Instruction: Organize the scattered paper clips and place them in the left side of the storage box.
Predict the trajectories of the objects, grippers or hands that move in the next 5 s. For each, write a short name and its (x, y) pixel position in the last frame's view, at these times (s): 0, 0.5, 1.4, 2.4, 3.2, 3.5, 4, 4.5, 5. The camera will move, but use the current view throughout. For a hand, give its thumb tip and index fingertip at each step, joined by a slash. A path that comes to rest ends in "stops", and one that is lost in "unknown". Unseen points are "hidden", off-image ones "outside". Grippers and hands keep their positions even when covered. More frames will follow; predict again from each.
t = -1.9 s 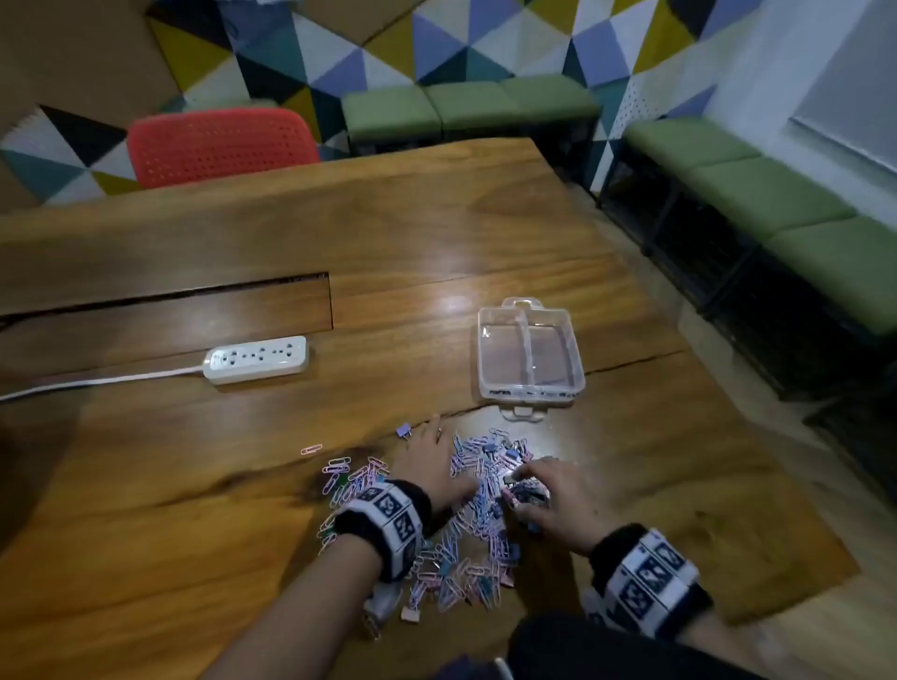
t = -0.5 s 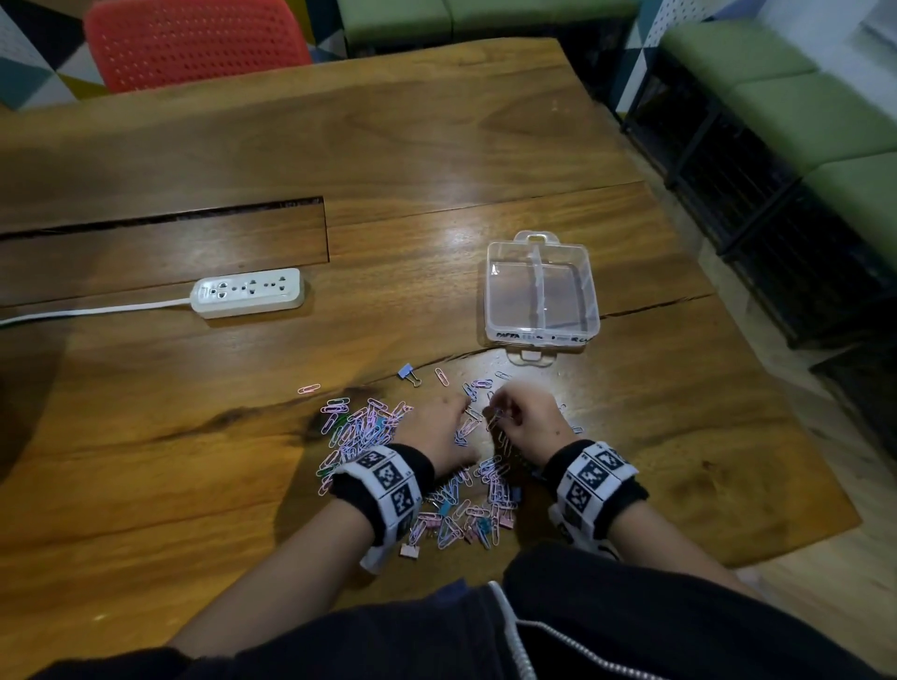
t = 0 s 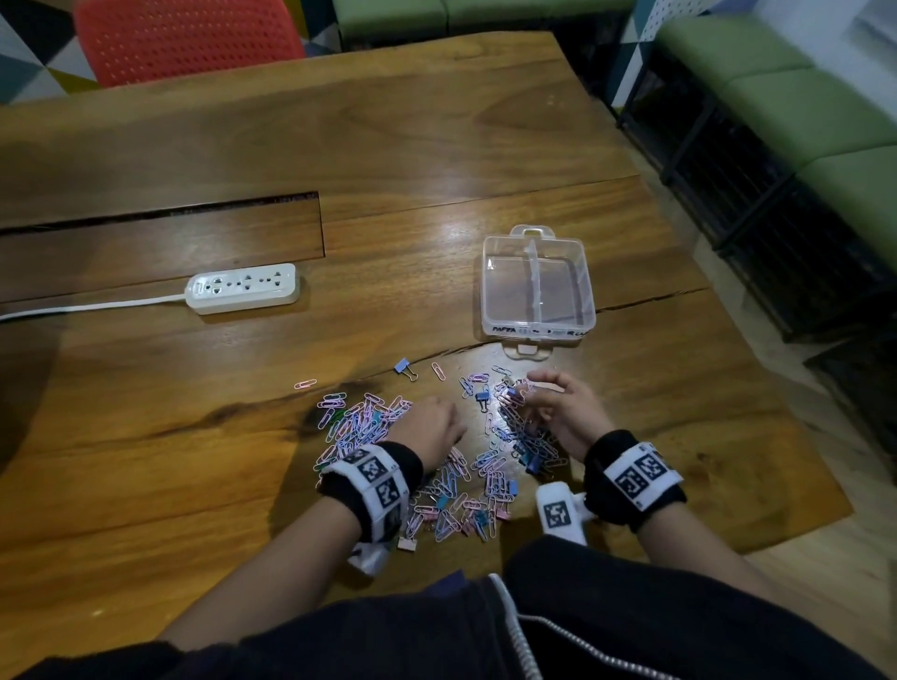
bunch of pastel paper clips: hidden (431, 417) (417, 432) (411, 410) hidden hidden (415, 441) hidden hidden
left hand: (469, 414)/(453, 418) (433, 392)/(435, 397) (436, 441)/(429, 422) (413, 410)/(427, 427) (447, 467)/(433, 456) (439, 445)/(429, 459) (441, 394)/(426, 427) (485, 424)/(442, 448) (465, 436)/(454, 450)
right hand: (528, 399)/(529, 377) (475, 448)/(487, 423) (510, 409)/(505, 403) (496, 442)/(481, 445) (446, 505)/(470, 469) (462, 482)/(472, 469) (504, 439)/(509, 451) (523, 426)/(508, 432) (488, 448)/(490, 430)

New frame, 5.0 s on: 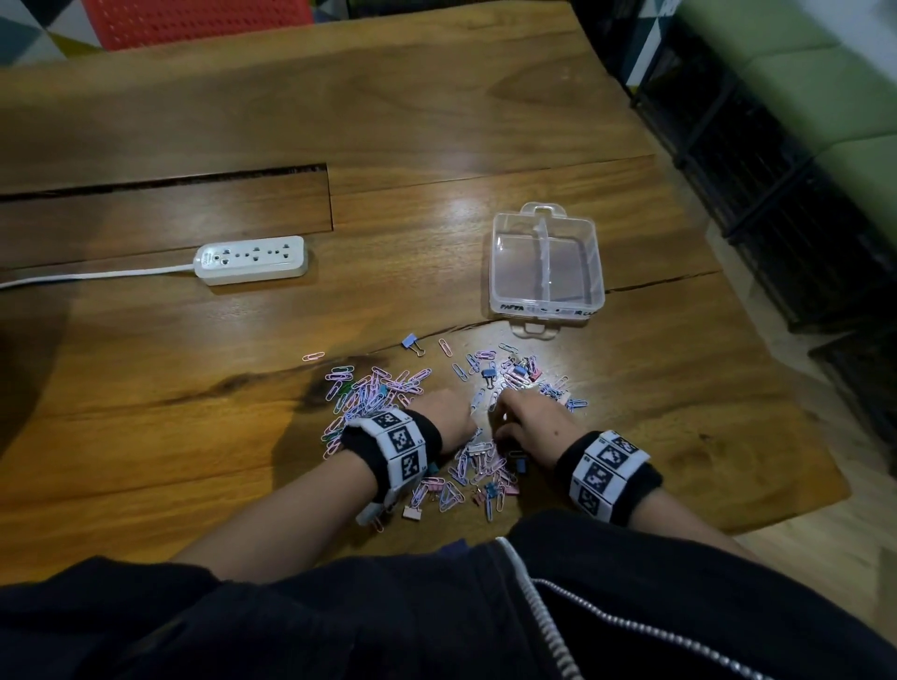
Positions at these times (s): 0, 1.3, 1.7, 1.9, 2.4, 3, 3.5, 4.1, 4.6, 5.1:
blue binder clip: hidden hidden hidden hidden (527, 367) (527, 367) (527, 367) (530, 362) (557, 341) (557, 341)
left hand: (471, 412)/(460, 424) (536, 228)/(535, 229) (455, 362)/(487, 333) (457, 379)/(489, 348) (484, 374)/(487, 366) (489, 354)/(496, 353) (486, 365)/(468, 370) (496, 376)/(479, 365) (489, 339)/(500, 337) (508, 357)/(506, 362)
right hand: (493, 423)/(496, 406) (549, 250)/(539, 258) (543, 249)/(527, 248) (572, 299)/(564, 290) (525, 369)/(527, 357) (567, 357)/(563, 353) (577, 358)/(573, 347) (529, 356)/(546, 355) (530, 385)/(522, 369) (569, 359)/(570, 358)

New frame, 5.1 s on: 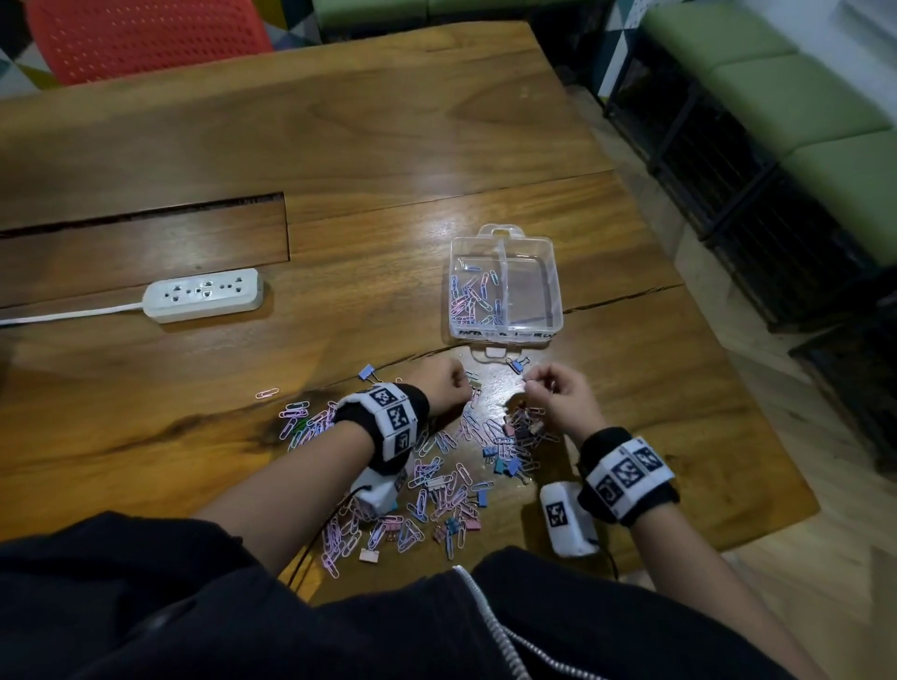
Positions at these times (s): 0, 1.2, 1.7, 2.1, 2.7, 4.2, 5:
small bunch of paper clips: (534, 383) hidden hidden (576, 431) hidden (567, 437) hidden
left hand: (468, 385)/(464, 391) (467, 347)/(458, 355) (473, 378)/(467, 365) (474, 373)/(478, 383) (506, 423)/(496, 420) (507, 417)/(511, 396) (487, 434)/(476, 428)
right hand: (527, 385)/(526, 385) (537, 415)/(533, 408) (556, 407)/(558, 410) (586, 404)/(581, 416) (560, 401)/(561, 405) (568, 433)/(558, 435) (511, 453)/(514, 430)

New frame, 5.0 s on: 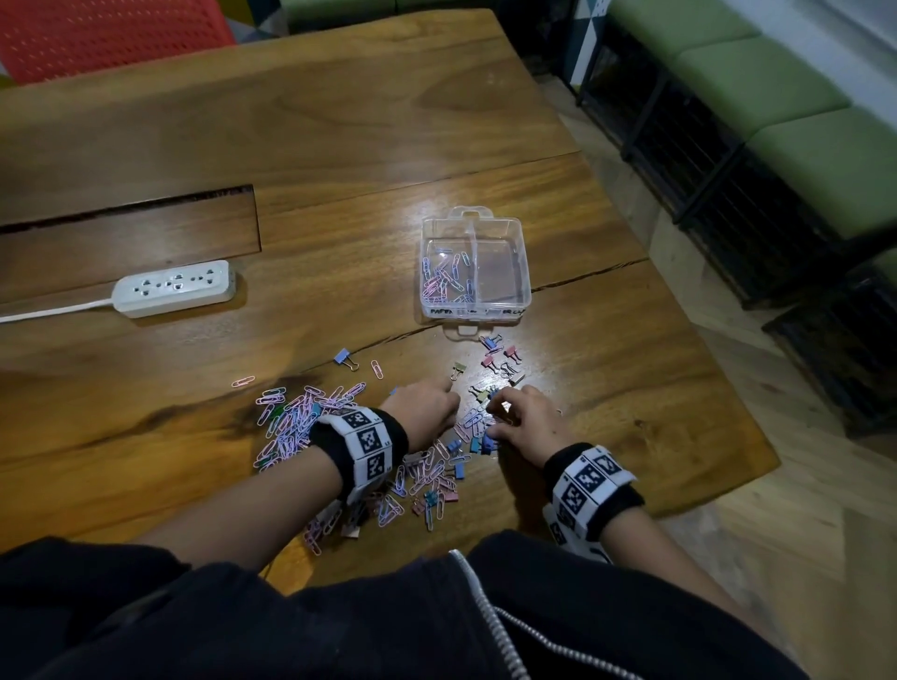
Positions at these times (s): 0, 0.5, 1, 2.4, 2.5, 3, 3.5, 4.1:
bunch of pink and blue paper clips: hidden hidden hidden (436, 379) (437, 379) (421, 382) (405, 385) hidden
small bunch of paper clips: hidden hidden (560, 405) hidden hidden (530, 408) hidden hidden
left hand: (461, 409)/(452, 404) (487, 393)/(461, 402) (466, 405)/(452, 401) (449, 369)/(452, 376) (451, 359)/(456, 372) (472, 428)/(476, 422) (430, 373)/(426, 370) (452, 431)/(409, 383)
right hand: (485, 426)/(489, 404) (498, 425)/(495, 421) (562, 387)/(547, 387) (501, 412)/(520, 416) (500, 428)/(509, 419) (528, 408)/(519, 407) (494, 436)/(502, 431) (510, 400)/(507, 409)

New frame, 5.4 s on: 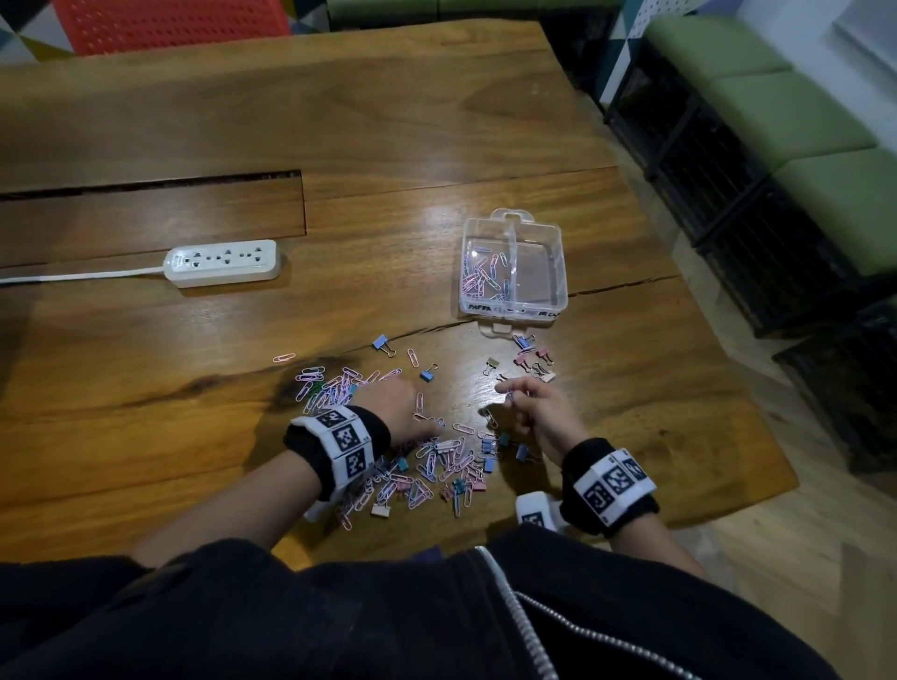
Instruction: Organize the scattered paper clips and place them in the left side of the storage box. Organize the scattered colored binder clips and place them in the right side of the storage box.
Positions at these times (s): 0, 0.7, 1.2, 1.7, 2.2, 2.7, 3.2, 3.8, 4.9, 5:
small bunch of paper clips: (510, 400) (523, 382) (532, 370) (531, 288) (506, 293) hidden hidden hidden hidden hidden
left hand: (444, 425)/(403, 416) (427, 396)/(419, 413) (490, 258)/(492, 261) (483, 248)/(493, 247) (398, 388)/(407, 374) (437, 442)/(445, 387) (448, 421)/(457, 418) (463, 447)/(457, 432) (469, 427)/(463, 422) (467, 429)/(460, 426)
right hand: (512, 392)/(498, 389) (463, 427)/(470, 414) (512, 379)/(524, 375) (529, 291)/(519, 279) (510, 303)/(497, 298) (496, 437)/(479, 413) (485, 434)/(483, 422) (487, 417)/(482, 410) (512, 459)/(514, 437) (518, 445)/(522, 423)

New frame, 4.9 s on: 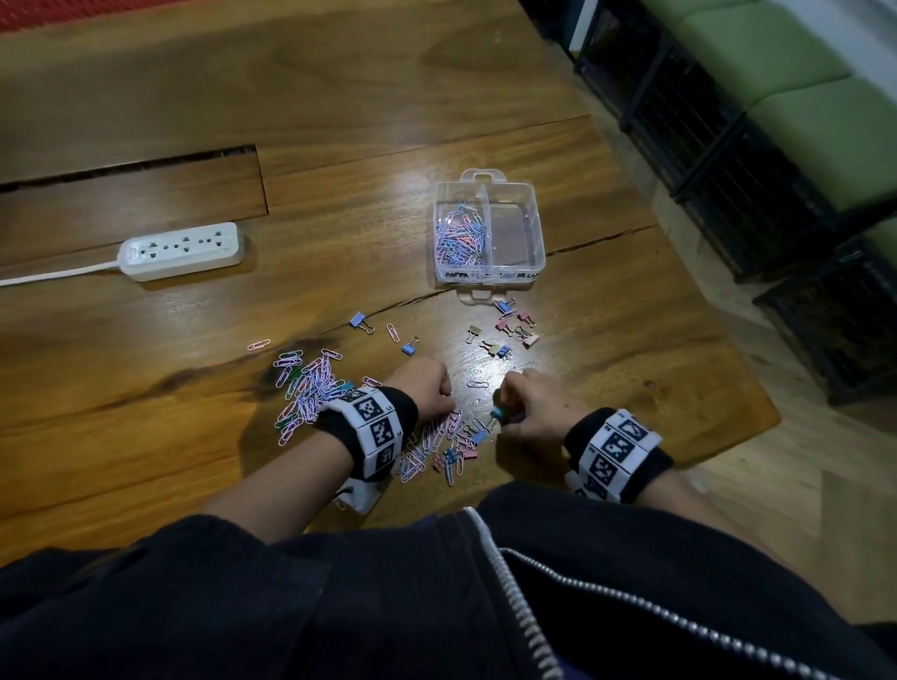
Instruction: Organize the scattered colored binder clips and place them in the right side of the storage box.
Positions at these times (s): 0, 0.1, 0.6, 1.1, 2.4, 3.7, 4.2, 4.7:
left hand: (456, 397)/(449, 393) (453, 399)/(446, 397) (469, 366)/(466, 384) (444, 337)/(459, 346) (466, 420)/(458, 395) (464, 407)/(451, 405) (467, 426)/(460, 421) (438, 450)/(429, 451)
right hand: (501, 424)/(501, 402) (505, 410)/(509, 388) (458, 387)/(457, 375) (481, 376)/(486, 380) (468, 428)/(497, 419) (492, 404)/(493, 401) (486, 416)/(494, 421) (463, 444)/(475, 424)

